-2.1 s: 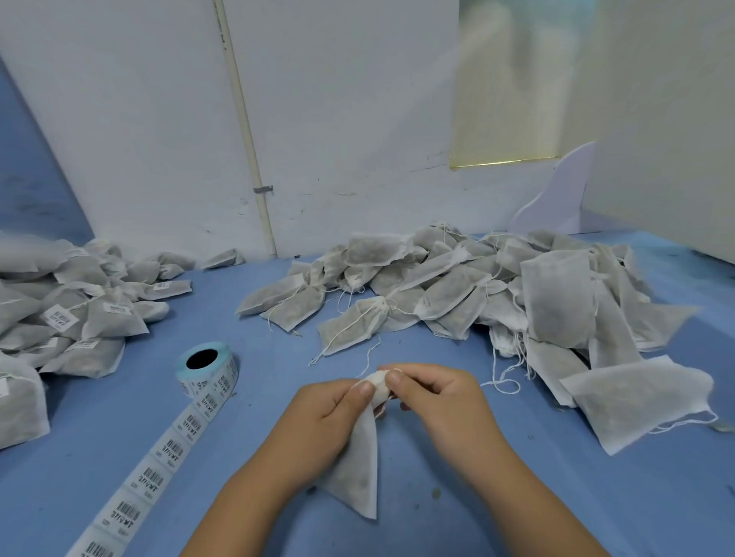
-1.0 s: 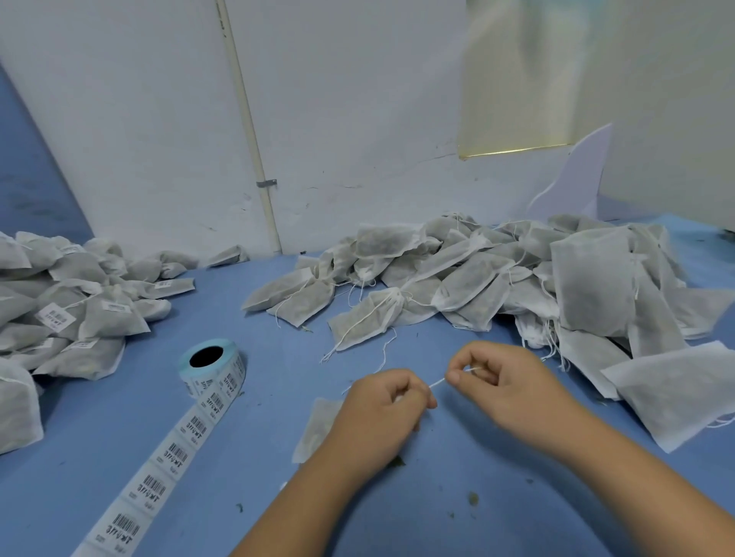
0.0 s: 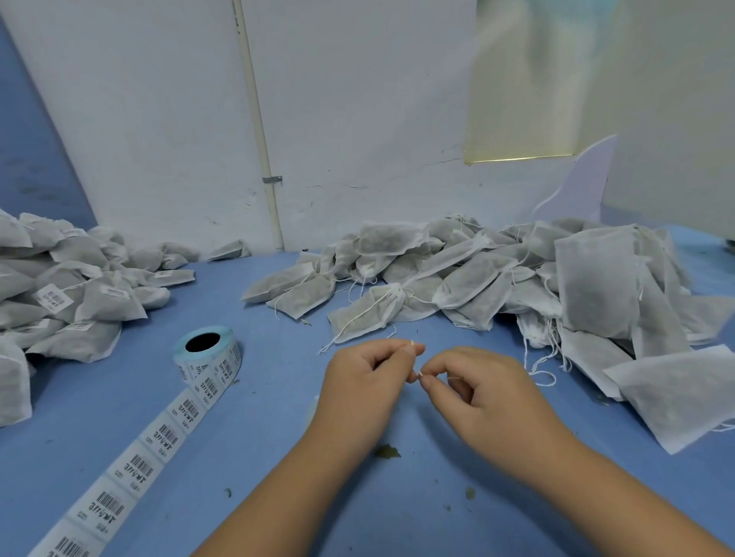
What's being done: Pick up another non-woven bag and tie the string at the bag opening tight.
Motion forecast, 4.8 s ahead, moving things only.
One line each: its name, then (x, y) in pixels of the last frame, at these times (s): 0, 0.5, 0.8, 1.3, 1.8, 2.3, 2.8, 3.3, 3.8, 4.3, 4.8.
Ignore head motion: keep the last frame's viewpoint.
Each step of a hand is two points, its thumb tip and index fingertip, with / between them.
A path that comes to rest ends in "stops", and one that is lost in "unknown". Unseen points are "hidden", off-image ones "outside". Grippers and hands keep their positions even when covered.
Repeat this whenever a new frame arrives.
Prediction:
white non-woven drawstring bag: (315, 410) (351, 417) (376, 422) (380, 428) (377, 438) (362, 442) (359, 433) (356, 440) (342, 449) (339, 454) (363, 441)
left hand: (411, 346)/(429, 347) (446, 379)/(461, 404) (420, 355)/(434, 374) (433, 375)/(437, 391) (435, 391)/(439, 413) (438, 403)/(432, 417) (429, 368)/(428, 386) (439, 378)/(423, 397) (436, 387)/(434, 392) (427, 365)/(428, 388) (437, 358)/(426, 388)
right hand: (422, 379)/(417, 386) (442, 364)/(443, 377) (451, 357)/(442, 328) (432, 372)/(434, 377) (441, 400)/(439, 402) (443, 414)/(444, 418) (425, 380)/(430, 374) (435, 383)/(419, 385) (426, 391)/(436, 413) (432, 384)/(433, 399) (429, 382)/(428, 389)

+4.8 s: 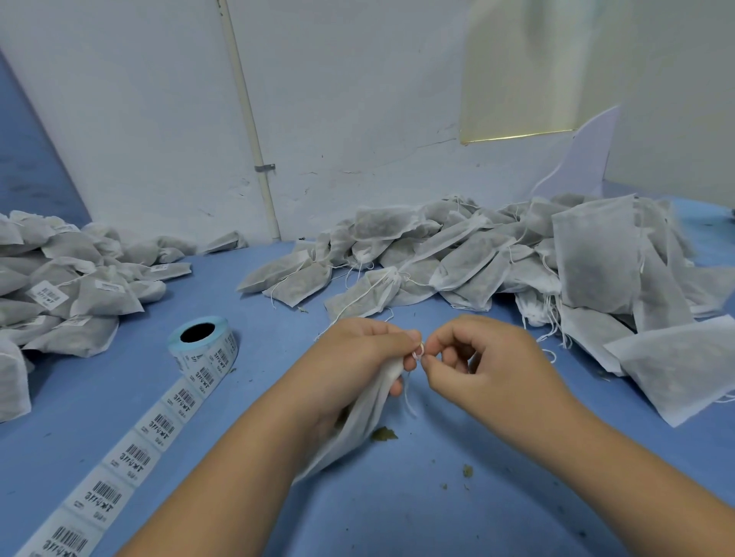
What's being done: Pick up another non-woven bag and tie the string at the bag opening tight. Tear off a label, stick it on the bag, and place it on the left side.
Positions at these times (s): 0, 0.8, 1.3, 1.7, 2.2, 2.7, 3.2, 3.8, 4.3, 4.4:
white non-woven drawstring bag: (356, 423) (326, 431) (326, 430) (354, 428) (390, 437) (411, 398) (421, 380) (140, 435) outside outside
left hand: (430, 337)/(418, 367) (414, 337)/(413, 355) (407, 339)/(407, 357) (421, 398)/(416, 385) (415, 382)/(404, 399) (407, 336)/(399, 354) (427, 339)/(422, 346) (130, 393)/(132, 404) outside outside
right hand: (422, 362)/(422, 369) (455, 326)/(461, 333) (469, 330)/(478, 332) (488, 310)/(502, 317) (496, 299)/(512, 309) (426, 374)/(425, 376) (439, 350)/(417, 354) (356, 420)/(308, 446) (84, 525)/(29, 552) (74, 551)/(50, 546)

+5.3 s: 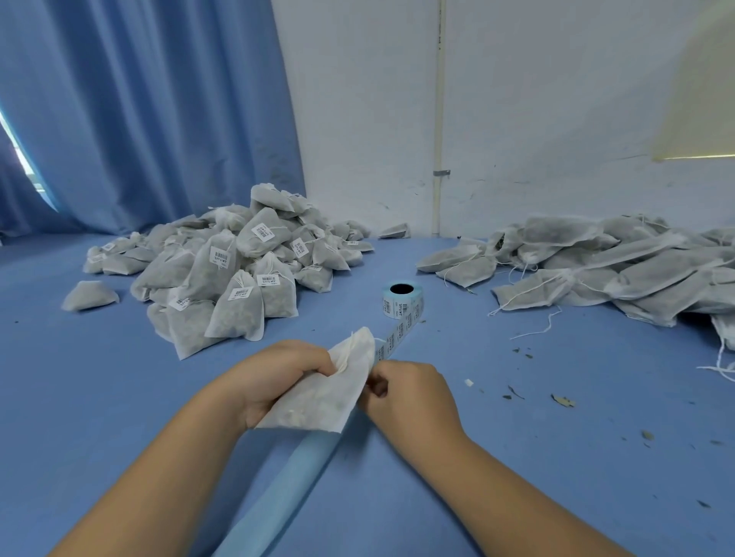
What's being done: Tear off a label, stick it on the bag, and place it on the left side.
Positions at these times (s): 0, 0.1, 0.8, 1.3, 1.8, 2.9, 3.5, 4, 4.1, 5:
white non-woven drawstring bag: (326, 392) (325, 394) (322, 414) (311, 388) (479, 355) (540, 374) (529, 376) (524, 374) (528, 373) (553, 392)
white barcode label: hidden hidden hidden (420, 361) (576, 315) hidden (553, 331) (547, 330) (542, 336) (553, 348)
left hand: (331, 376)/(325, 379) (336, 382)/(330, 380) (329, 400)/(329, 406) (316, 369)/(324, 377) (489, 327)/(505, 324) (565, 344)/(541, 324) (564, 339)/(544, 323) (543, 337)/(540, 325) (544, 336)/(540, 321) (571, 337)/(584, 353)
right hand: (357, 379)/(371, 392) (356, 379)/(375, 395) (381, 375)/(387, 395) (445, 364)/(441, 374) (610, 324)/(600, 328) (597, 333)/(604, 341) (564, 352)/(556, 344) (558, 357)/(539, 348) (568, 345)/(561, 335) (579, 321)/(572, 350)

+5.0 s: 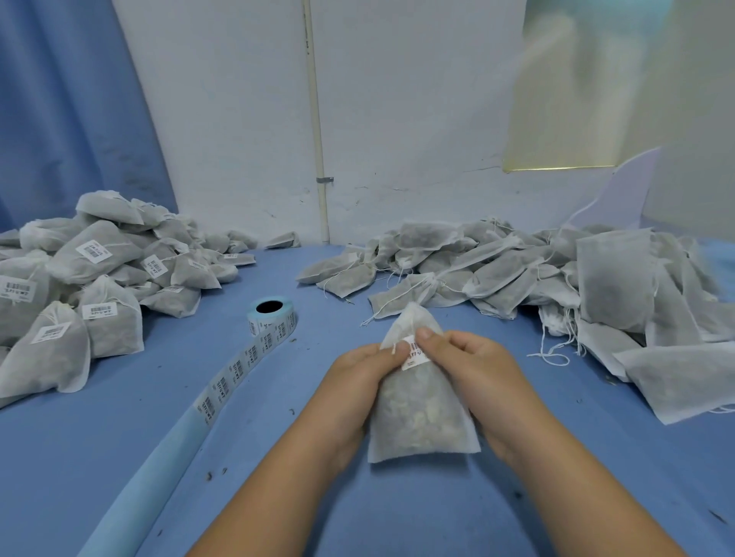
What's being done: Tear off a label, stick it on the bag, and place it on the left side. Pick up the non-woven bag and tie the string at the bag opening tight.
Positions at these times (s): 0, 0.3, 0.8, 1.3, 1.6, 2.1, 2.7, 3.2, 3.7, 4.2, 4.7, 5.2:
white non-woven drawstring bag: (419, 396) (426, 399) (348, 346) (214, 327) (192, 320) (171, 266) stops
white non-woven drawstring bag: (401, 295) (401, 295) (401, 295) (401, 295) (401, 295) (401, 295) (401, 295) (401, 295) (401, 295) (402, 299) (435, 313) (429, 317)
white barcode label: (413, 354) (419, 351) (336, 308) (206, 296) (187, 297) (181, 251) stops
left hand: (409, 348)/(423, 362) (435, 357)/(436, 368) (331, 322)/(347, 324) (157, 326)/(185, 342) (132, 350)/(139, 355) (154, 286)/(153, 287) (287, 281)/(292, 280) (377, 316)/(381, 317) (367, 319)/(371, 314) (377, 323)/(388, 311) (403, 320)/(411, 298) (423, 327)/(434, 306)
right hand: (412, 332)/(411, 361) (420, 330)/(413, 358) (344, 359)/(340, 369) (163, 333)/(164, 345) (141, 328)/(141, 342) (198, 320)/(188, 328) (290, 326)/(280, 334) (419, 341)/(410, 345) (422, 278)/(423, 303) (420, 290)/(427, 305) (456, 330)/(459, 332) (445, 330)/(434, 325)

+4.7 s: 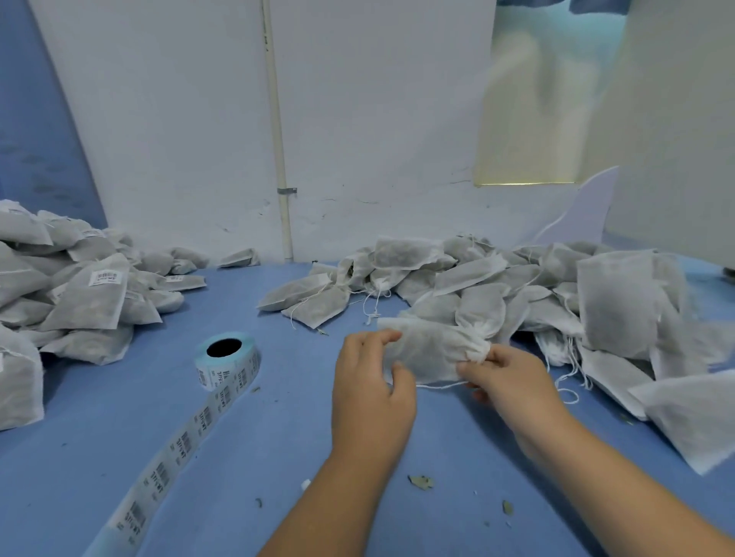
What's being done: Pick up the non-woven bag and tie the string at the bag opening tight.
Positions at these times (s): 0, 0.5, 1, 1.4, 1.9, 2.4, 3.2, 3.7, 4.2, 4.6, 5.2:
white non-woven drawstring bag: (432, 349) (432, 359) (399, 401) (377, 411) (375, 416) (443, 422) (439, 409) (393, 415) (346, 420) (414, 432) (410, 442)
left hand: (398, 363)/(407, 335) (426, 373)/(433, 343) (393, 392)/(401, 383) (479, 417)/(498, 407) (472, 384)/(481, 398) (493, 369)/(501, 378) (474, 354)/(490, 358) (452, 349)/(474, 355) (475, 382)/(477, 405) (459, 372)/(466, 385) (450, 387)/(451, 394)
right hand: (457, 369)/(460, 371) (450, 375)/(440, 372) (469, 376)/(455, 388) (496, 354)/(501, 374) (503, 358)/(502, 368) (500, 353)/(496, 363) (474, 365)/(467, 382) (460, 380)/(468, 405) (483, 365)/(483, 385) (479, 365)/(465, 356) (454, 380)/(457, 390)

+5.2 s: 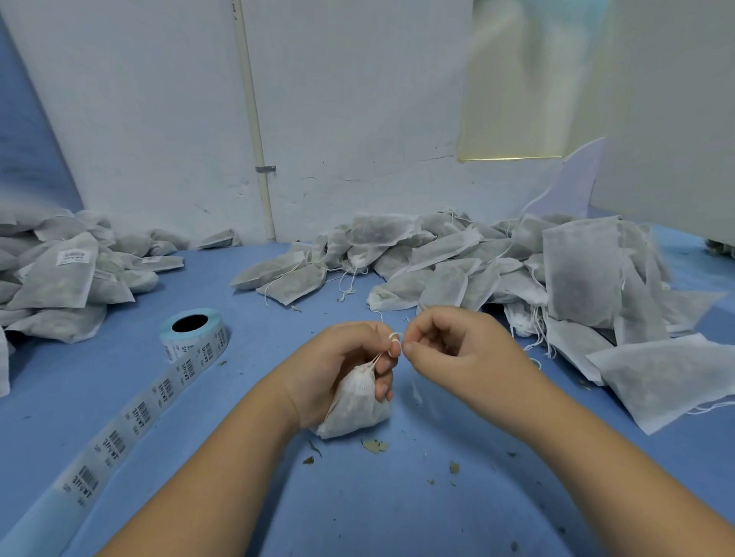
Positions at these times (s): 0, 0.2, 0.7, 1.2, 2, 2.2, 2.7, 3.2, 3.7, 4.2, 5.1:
white non-woven drawstring bag: (354, 405) (355, 408) (355, 412) (354, 411) (362, 401) (363, 400) (362, 404) (361, 403) (369, 398) (366, 392) (353, 391)
left hand: (394, 352)/(397, 358) (398, 360)/(398, 366) (408, 374)/(407, 380) (415, 373)/(407, 383) (413, 352)/(405, 368) (414, 351)/(408, 366) (408, 344)/(405, 356) (405, 346)/(406, 362) (408, 342)/(413, 359) (408, 332)/(405, 350) (409, 335)/(416, 355)
right hand: (402, 346)/(403, 355) (403, 355)/(404, 360) (411, 372)/(414, 380) (425, 376)/(417, 380) (411, 349)/(411, 344) (412, 352)/(402, 353) (411, 350)/(411, 370) (412, 349)/(419, 370) (414, 337)/(419, 347) (406, 337)/(407, 349) (445, 316)/(445, 323)

